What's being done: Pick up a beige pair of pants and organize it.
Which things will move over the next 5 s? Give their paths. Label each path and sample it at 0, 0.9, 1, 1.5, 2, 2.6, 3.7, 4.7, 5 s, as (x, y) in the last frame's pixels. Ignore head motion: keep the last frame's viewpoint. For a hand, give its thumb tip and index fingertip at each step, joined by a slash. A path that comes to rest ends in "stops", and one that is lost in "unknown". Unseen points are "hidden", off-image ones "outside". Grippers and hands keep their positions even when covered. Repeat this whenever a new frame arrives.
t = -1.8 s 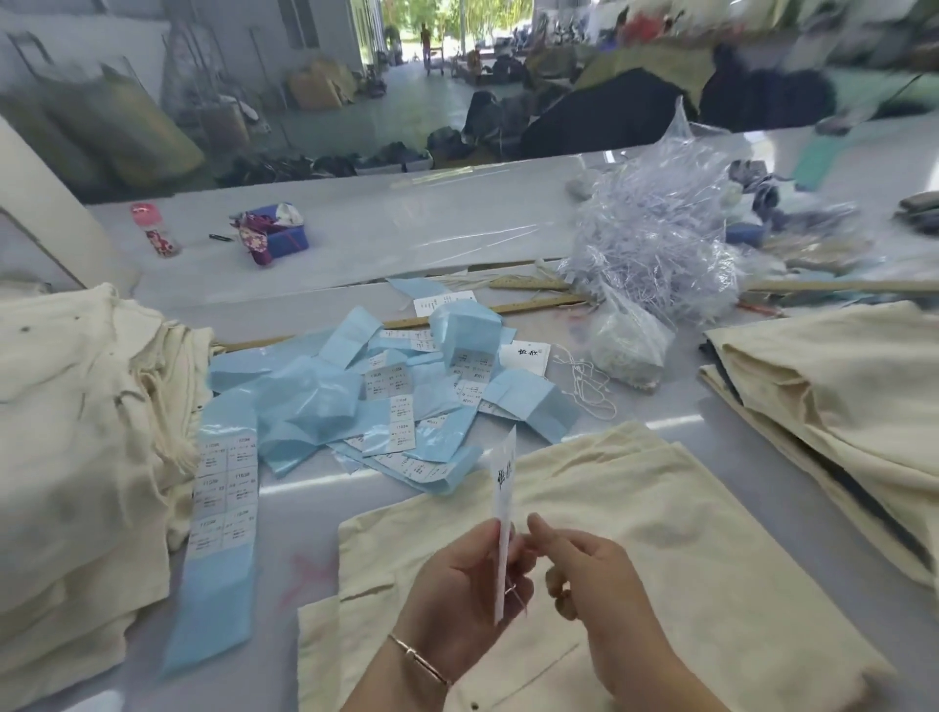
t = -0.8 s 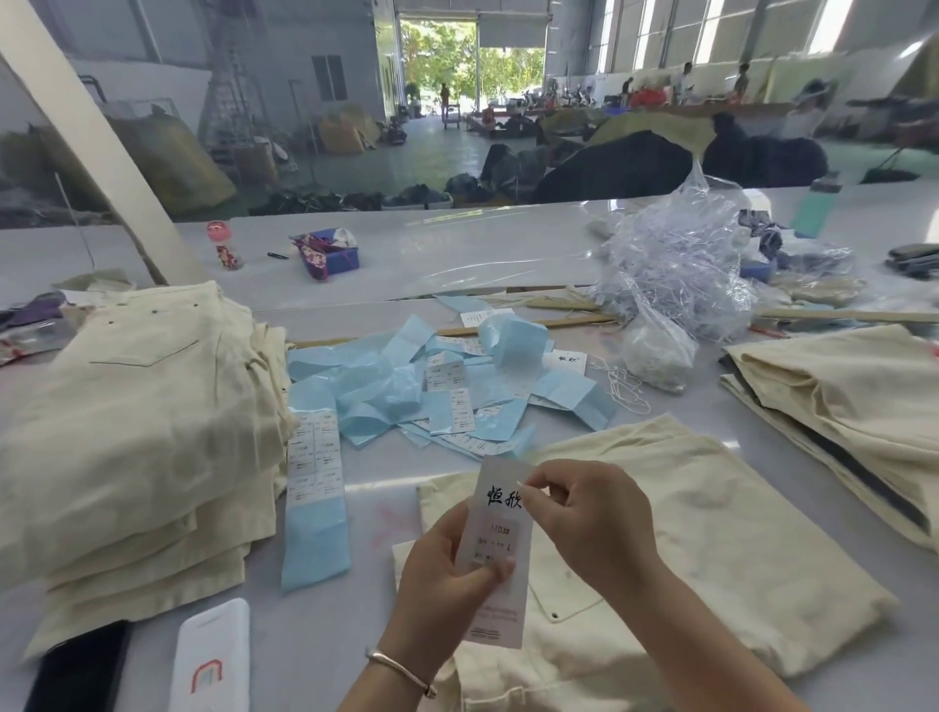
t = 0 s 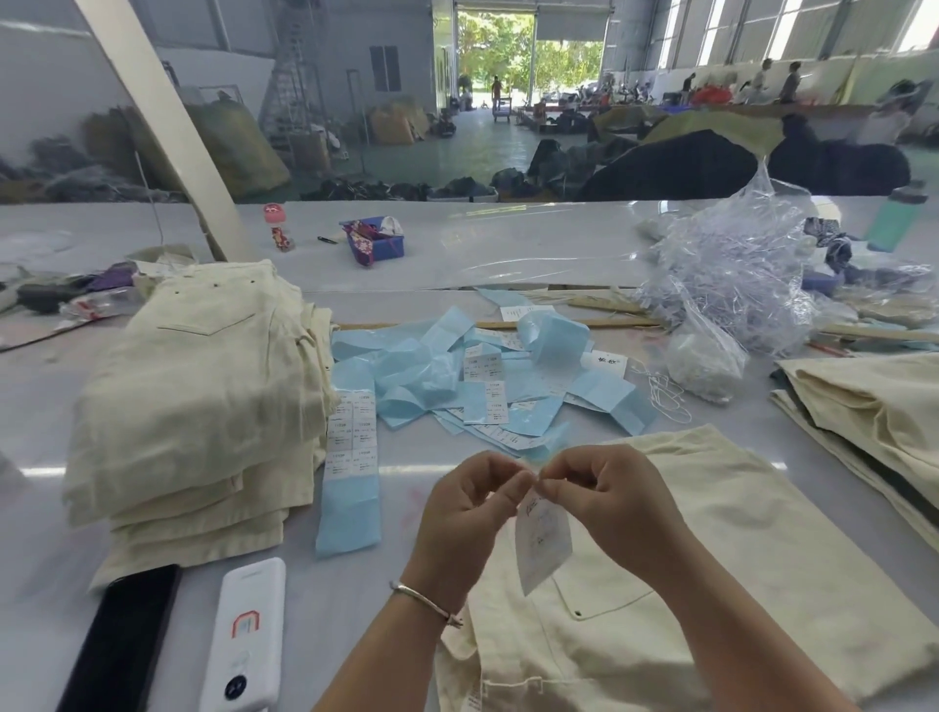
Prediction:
white hang tag: (541, 540) (592, 571) (588, 572) (689, 480) (642, 587) (642, 587) (609, 638) (605, 664) (606, 671)
thin white tag string: (537, 477) (573, 485) (639, 538) (576, 614) (517, 686) (512, 684) hidden (553, 628) (553, 635)
left hand: (540, 479)/(537, 480) (567, 473)/(567, 460) (539, 481)/(541, 477) (533, 664)/(523, 646) (502, 707)/(506, 690) (511, 690)/(508, 696) (548, 637)/(546, 635) (538, 606)/(545, 611) (537, 610)/(547, 617)
right hand: (537, 480)/(540, 495) (576, 489)/(577, 491) (609, 469)/(609, 474) (548, 528)/(549, 530) (513, 676)/(515, 678) (519, 684)/(512, 688) (583, 618)/(566, 582) (552, 625)/(551, 627) (553, 628)/(553, 628)

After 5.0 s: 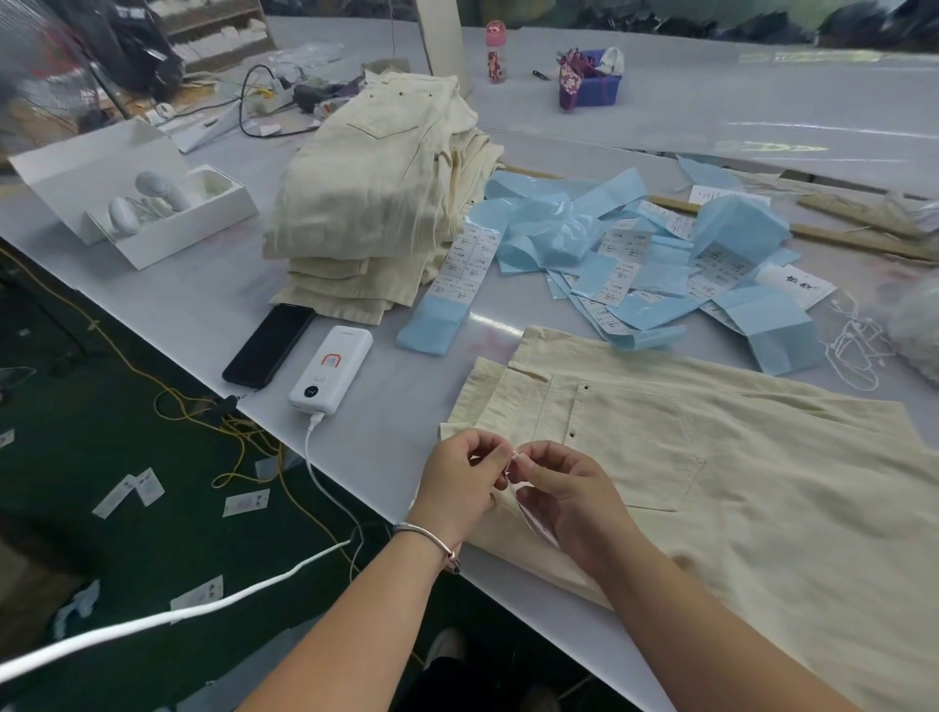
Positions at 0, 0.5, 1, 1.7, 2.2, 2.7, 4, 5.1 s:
beige pants: (704, 499) (704, 499) (704, 499) (704, 499) (704, 499) (653, 508) hidden outside
left hand: (509, 444)/(513, 452) (510, 438)/(514, 446) (505, 441)/(508, 446) (516, 456)/(501, 450) (603, 396)/(587, 394) (652, 456)/(647, 393) unknown
right hand: (513, 461)/(511, 461) (521, 453)/(519, 454) (516, 449)/(514, 452) (509, 458)/(513, 461) (638, 485)/(644, 479) (720, 603)/(692, 642) unknown

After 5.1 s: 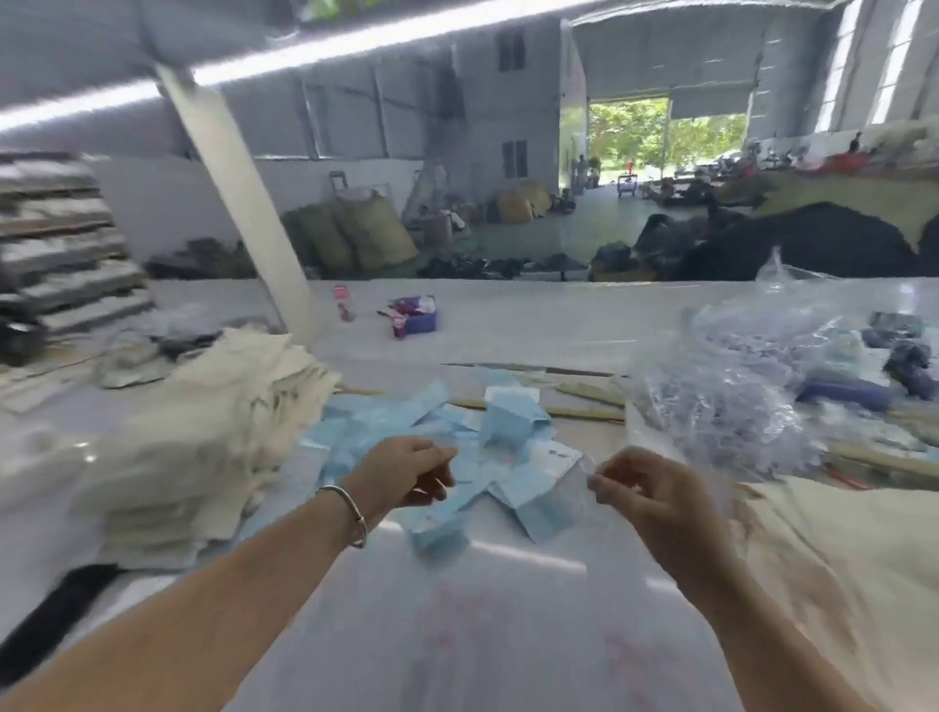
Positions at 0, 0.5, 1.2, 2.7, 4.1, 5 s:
beige pants: (191, 426) (191, 426) (168, 391) (255, 409) (523, 697) (506, 700)
left hand: (452, 448)/(446, 470) (181, 478)/(178, 451) (160, 404)/(165, 397) (257, 365)/(263, 314) (443, 709)/(469, 631) (306, 680)/(321, 671)
right hand: (587, 483)/(598, 494) (255, 429)/(267, 440) (154, 411)/(173, 416) (231, 340)/(210, 340) outside/(744, 667) (314, 607)/(341, 633)

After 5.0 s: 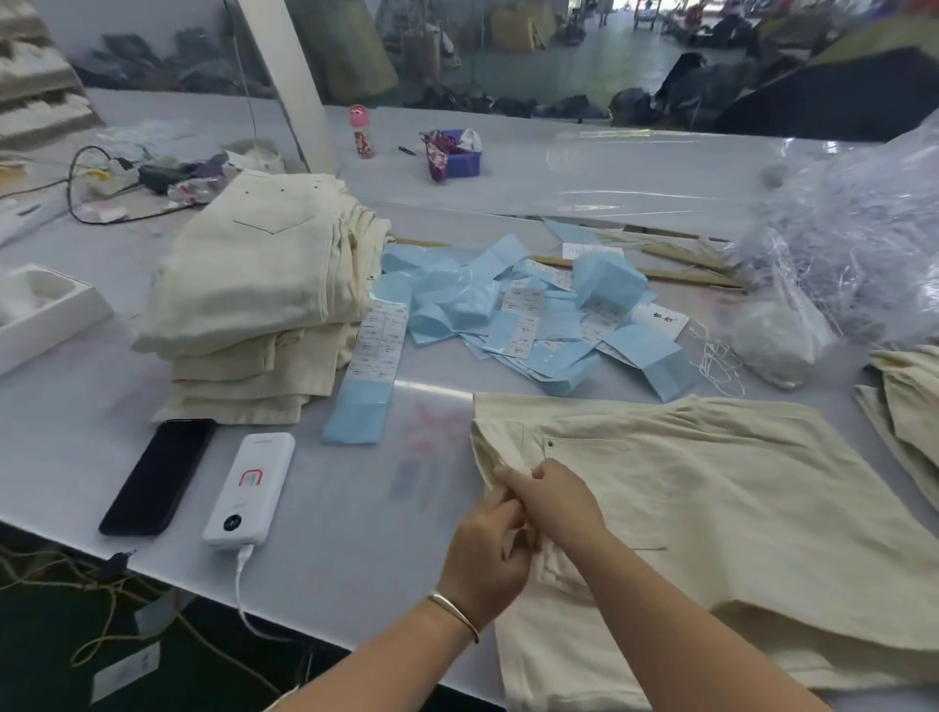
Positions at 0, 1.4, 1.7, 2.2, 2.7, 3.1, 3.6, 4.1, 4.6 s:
beige pants: (704, 543) (702, 545) (703, 547) (705, 549) (615, 457) stops
blue label backing strip: (371, 360) (371, 360) (371, 360) (371, 360) (371, 360) (371, 360) (392, 346) (398, 351) (407, 365)
left hand: (518, 532)/(533, 523) (568, 441)/(554, 439) (550, 430)/(547, 439) (555, 390)/(552, 410) (434, 415)/(436, 412) (389, 392)/(341, 385) (402, 377)/(396, 360) (387, 326)/(404, 328) (380, 341)/(382, 341)
right hand: (498, 464)/(523, 487) (571, 441)/(547, 460) (569, 453)/(571, 425) (569, 421)/(565, 429) (476, 428)/(493, 459) (460, 404)/(466, 434) (439, 347)/(442, 357) (392, 342)/(388, 327) (386, 348)/(388, 340)

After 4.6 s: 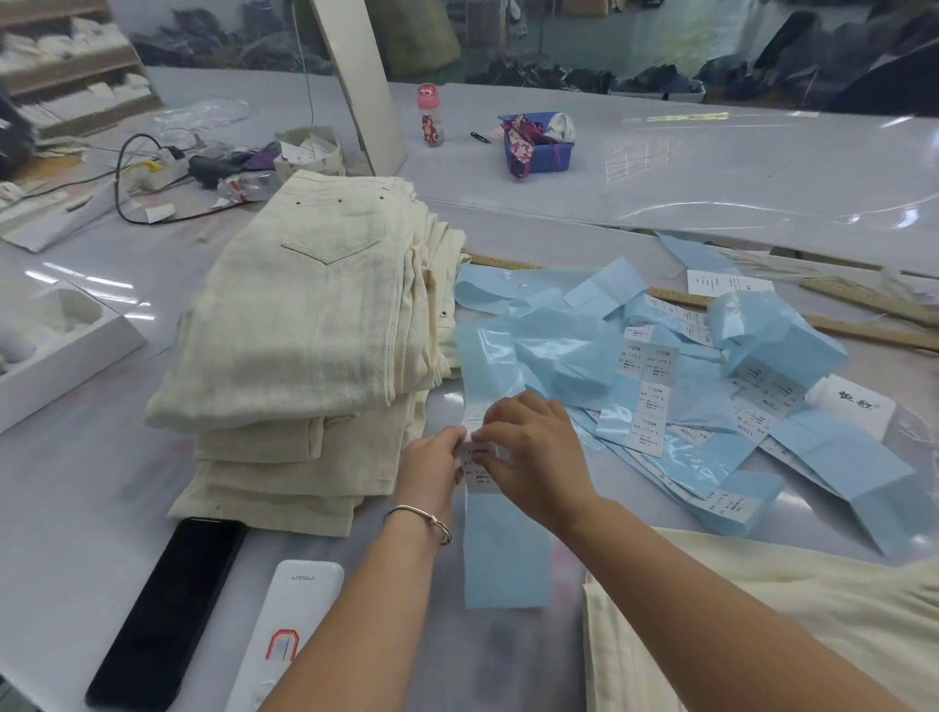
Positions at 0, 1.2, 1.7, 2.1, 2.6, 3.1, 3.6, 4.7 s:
blue label backing strip: (502, 477) (502, 484) (501, 484) (491, 472) (485, 472) (479, 451) stops
small white size sticker: hidden hidden hidden (500, 453) (633, 497) (770, 552) (843, 470) (845, 442)
left hand: (464, 435)/(468, 438) (479, 432)/(483, 438) (477, 436)/(479, 443) (468, 438)/(478, 445) (492, 431)/(482, 420) (761, 540)/(752, 543) (845, 473)/(823, 471) (844, 454)/(833, 444)
right hand: (477, 459)/(482, 450) (488, 440)/(483, 443) (484, 445)/(479, 444) (486, 451)/(482, 453) (660, 498)/(660, 478) (870, 556)/(883, 516) outside/(935, 424) (864, 419)/(872, 395)

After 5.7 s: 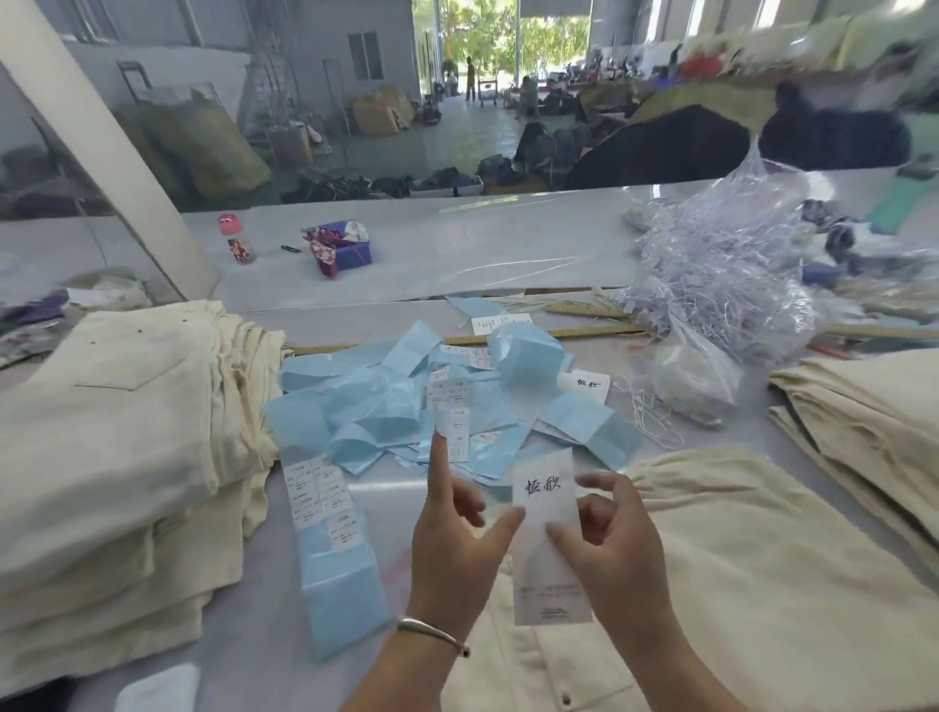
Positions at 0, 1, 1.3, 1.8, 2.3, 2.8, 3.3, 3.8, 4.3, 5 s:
small white size sticker: (499, 499) (474, 569) (500, 586) (504, 577) (510, 558) (523, 565) (542, 561) (551, 589) (607, 550) (583, 483)
white hang tag: (549, 537) (536, 631) (520, 604) (517, 599) (534, 581) (527, 574) (543, 579) (553, 596) (610, 546) (593, 484)
left hand: (528, 512)/(449, 423) (477, 598)/(468, 571) (513, 616)/(492, 573) (519, 616)/(503, 579) (525, 601)/(504, 564) (532, 593)/(444, 466) (531, 609)/(491, 510) (524, 615)/(521, 616) (600, 503)/(605, 527) (583, 454)/(581, 466)
right hand: (547, 528)/(566, 484) (529, 685)/(536, 552) (517, 661)/(531, 528) (499, 649)/(536, 518) (508, 651)/(553, 510) (511, 648)/(558, 509) (521, 587)/(540, 491) (556, 522)/(547, 501) (618, 485)/(603, 473) (630, 416)/(623, 409)

